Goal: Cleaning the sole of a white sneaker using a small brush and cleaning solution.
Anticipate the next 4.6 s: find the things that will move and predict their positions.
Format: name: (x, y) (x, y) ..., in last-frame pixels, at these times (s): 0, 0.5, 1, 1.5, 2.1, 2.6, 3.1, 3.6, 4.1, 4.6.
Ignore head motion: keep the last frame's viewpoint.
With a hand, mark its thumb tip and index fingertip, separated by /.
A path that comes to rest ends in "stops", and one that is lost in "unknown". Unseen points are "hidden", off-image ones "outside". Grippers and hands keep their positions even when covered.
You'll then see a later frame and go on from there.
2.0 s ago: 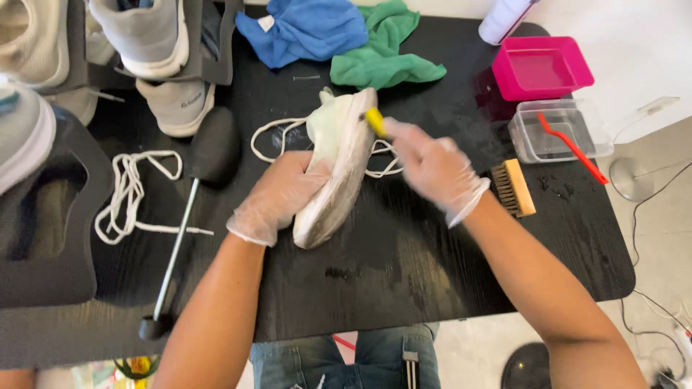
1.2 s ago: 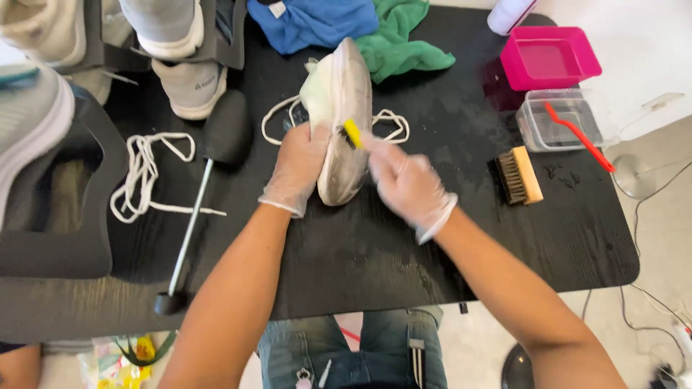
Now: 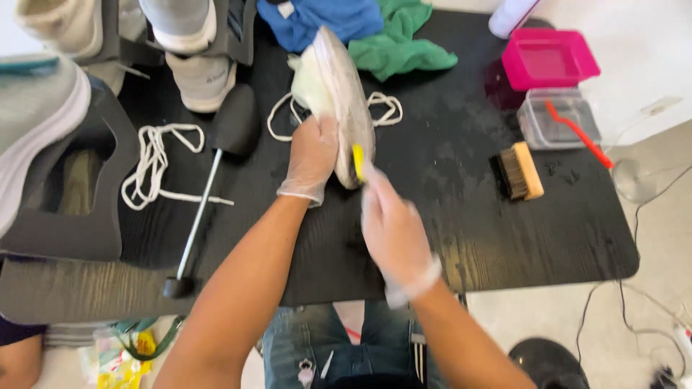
small yellow brush: (358, 161) (357, 159) (356, 166) (355, 182) (350, 133) (345, 119) (363, 166) (376, 156) (374, 165) (360, 82)
left hand: (326, 114)/(331, 127) (324, 111)/(330, 120) (326, 112)/(329, 124) (323, 114)/(328, 127) (324, 111)/(330, 123) (325, 115)/(332, 126) (328, 117)/(332, 129) (324, 116)/(330, 129) (320, 97)/(315, 104) (313, 107)/(318, 125)
right hand: (367, 187)/(360, 160) (369, 193)/(358, 162) (366, 191)/(357, 160) (378, 213)/(367, 171) (360, 160)/(347, 138) (357, 147)/(348, 125) (372, 195)/(365, 169) (383, 178)/(382, 164) (386, 180)/(377, 155) (365, 102)/(360, 84)

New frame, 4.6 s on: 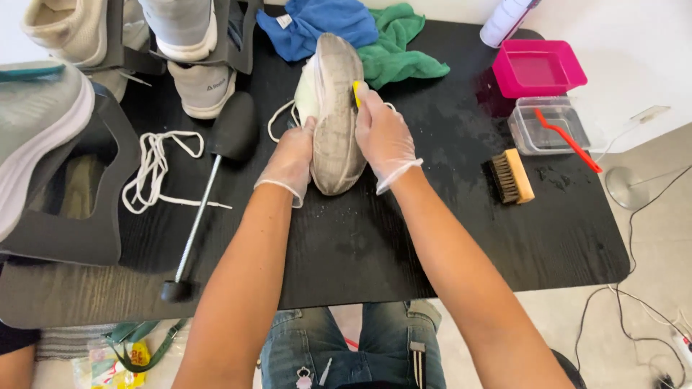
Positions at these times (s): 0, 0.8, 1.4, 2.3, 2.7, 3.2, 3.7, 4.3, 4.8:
white sneaker with dirty sole: (333, 115) (344, 148) (338, 150) (344, 173) (338, 169) (351, 149) (310, 183) (345, 169) (341, 189)
small yellow brush: (358, 94) (352, 187) (364, 140) (424, 117) (433, 137) (453, 176) (385, 93) (467, 145) (501, 36)
white shoelace: (282, 120) (282, 120) (282, 120) (282, 120) (282, 120) (282, 120) (365, 114) (386, 116) (402, 125)
left hand: (313, 117)/(318, 135) (327, 143)/(327, 162) (324, 153)/(322, 169) (323, 141)/(313, 139) (367, 170)/(361, 135) (358, 190)/(336, 132) (316, 244)/(296, 150) (363, 193)/(360, 135) (351, 208)/(365, 155)
right hand: (363, 113)/(359, 95) (373, 194)/(360, 185) (383, 153)/(374, 143) (432, 131)/(426, 112) (445, 152)/(436, 136) (420, 207)/(445, 202) (374, 134)/(393, 118) (476, 164)/(480, 125) (471, 61)/(508, 37)

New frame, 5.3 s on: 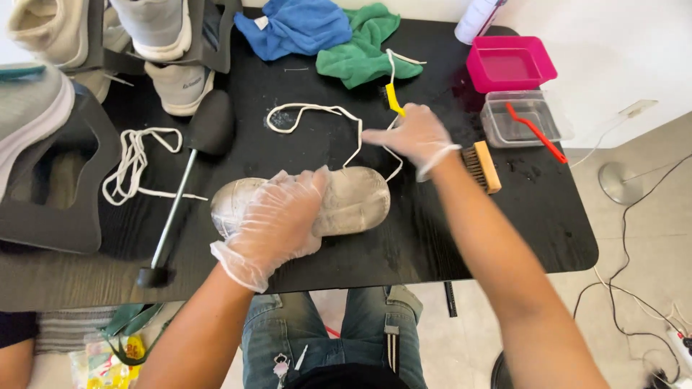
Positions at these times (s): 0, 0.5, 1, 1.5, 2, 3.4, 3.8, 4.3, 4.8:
white sneaker with dirty sole: (302, 206) (300, 212) (307, 183) (317, 178) (317, 188) (320, 195) (322, 197) (322, 192) (318, 189)
small yellow brush: (394, 100) (376, 93) (464, 48) (455, 123) (394, 147) (395, 155) (376, 177) (385, 173) (394, 164)
white shoelace: (355, 121) (364, 120) (428, 74) (438, 79) stops
left hand: (309, 238)/(317, 191) (309, 252)/(314, 204) (309, 208)/(316, 177) (336, 204)/(345, 127) (341, 206)/(334, 163) (338, 204)/(339, 166) (344, 214)/(340, 164) (344, 205)/(344, 162) (344, 207)/(342, 162)
right hand: (361, 139)/(403, 125) (373, 127)/(383, 123) (438, 71)/(465, 58) (469, 137)/(459, 123) (401, 162)/(397, 149) (398, 179)/(392, 167) (380, 203)/(375, 193) (388, 196)/(387, 183) (392, 184)/(393, 170)

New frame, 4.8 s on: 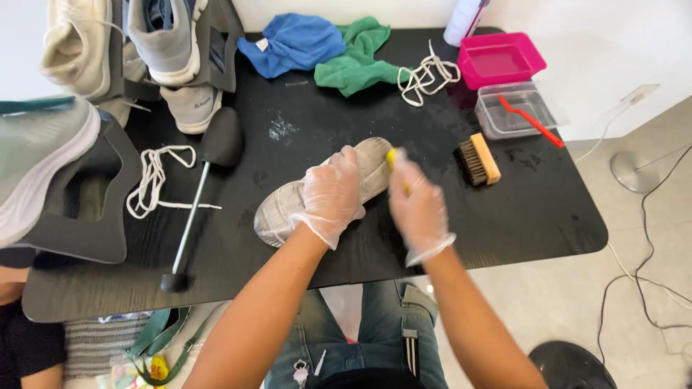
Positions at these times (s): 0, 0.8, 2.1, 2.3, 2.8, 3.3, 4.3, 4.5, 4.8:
small yellow brush: (393, 160) (400, 158) (368, 206) (402, 158) (390, 172) (365, 201) (366, 205) (399, 157) (363, 197)
right hand: (392, 179)/(392, 167) (399, 168)/(399, 161) (363, 205)/(359, 195) (403, 170)/(401, 159) (388, 180)/(387, 170) (363, 204)/(359, 193) (365, 208)/(361, 197) (399, 169)/(398, 159) (371, 208)/(366, 196)

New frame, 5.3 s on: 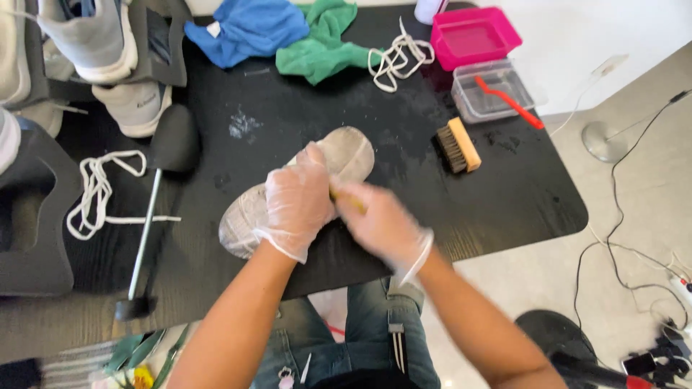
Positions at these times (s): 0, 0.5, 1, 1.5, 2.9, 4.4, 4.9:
white sneaker with dirty sole: (296, 191) (295, 196) (291, 195) (298, 197) (315, 172) (313, 166) (309, 162)
small yellow brush: (341, 197) (350, 159) (356, 143) (367, 135) (290, 210) (296, 194) (322, 182)
left hand: (315, 193)/(312, 165) (322, 208)/(314, 170) (322, 202)/(314, 171) (325, 205)/(316, 174) (308, 249)/(258, 185) (310, 252)/(269, 198) (281, 161)/(321, 167)
right hand: (332, 195)/(328, 182) (354, 168)/(351, 156) (354, 160)/(352, 150) (367, 145)/(364, 136) (309, 213)/(304, 201) (306, 216)/(302, 203) (331, 199)/(322, 181)

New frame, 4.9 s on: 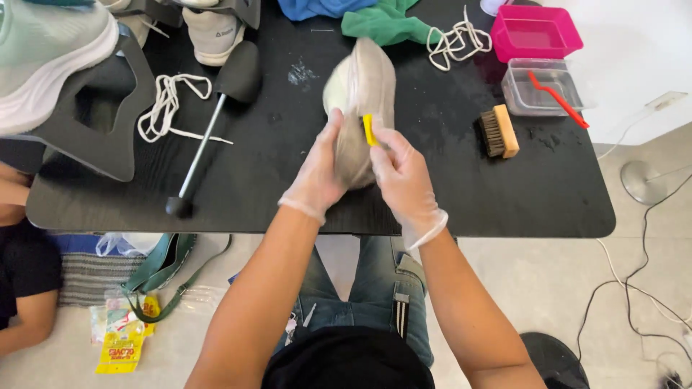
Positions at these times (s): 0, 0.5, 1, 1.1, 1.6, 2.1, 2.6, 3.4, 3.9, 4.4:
white sneaker with dirty sole: (361, 108) (362, 77) (355, 71) (356, 73) (362, 69) (333, 88) (327, 86) (326, 97) (320, 96) (324, 103)
small yellow brush: (369, 131) (392, 109) (393, 91) (395, 94) (388, 121) (364, 122) (346, 55) (345, 126) (342, 82) (342, 37)
left hand: (340, 96)/(368, 120) (350, 95)/(352, 114) (343, 96)/(346, 111) (342, 95)/(347, 114) outside outside/(333, 22) (277, 1)/(300, 38) (270, 3)/(302, 40) outside/(300, 41) outside/(308, 43)
right hand: (374, 148)/(368, 131) (394, 125)/(390, 109) (396, 109)/(395, 92) (396, 110)/(394, 92) (392, 139)/(390, 120) (371, 137)/(366, 124) (355, 78)/(350, 54) (354, 150)/(347, 119) (352, 115)/(344, 80) (350, 67)/(343, 61)

